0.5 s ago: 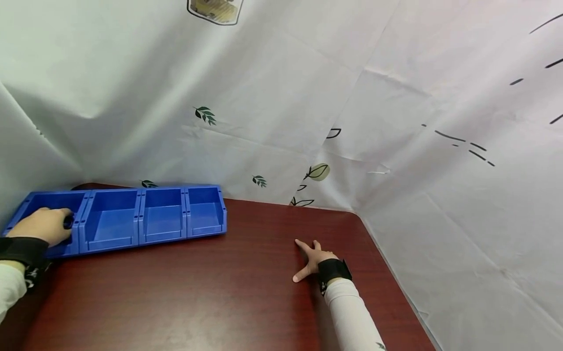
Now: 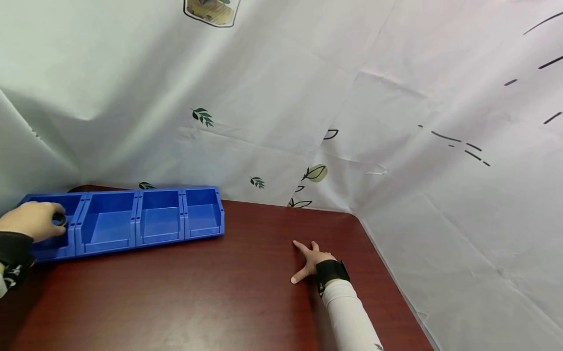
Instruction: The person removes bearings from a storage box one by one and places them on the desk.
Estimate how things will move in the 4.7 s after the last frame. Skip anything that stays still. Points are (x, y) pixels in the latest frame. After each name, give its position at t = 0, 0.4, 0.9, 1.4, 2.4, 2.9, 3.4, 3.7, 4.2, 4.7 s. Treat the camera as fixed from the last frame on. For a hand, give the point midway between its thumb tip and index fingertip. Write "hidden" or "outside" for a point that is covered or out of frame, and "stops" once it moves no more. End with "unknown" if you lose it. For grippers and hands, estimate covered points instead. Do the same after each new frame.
black and silver ring bearing: hidden hidden (118, 198) (153, 197) (191, 206) (206, 224) (213, 237) (217, 244) (218, 260) (217, 267)

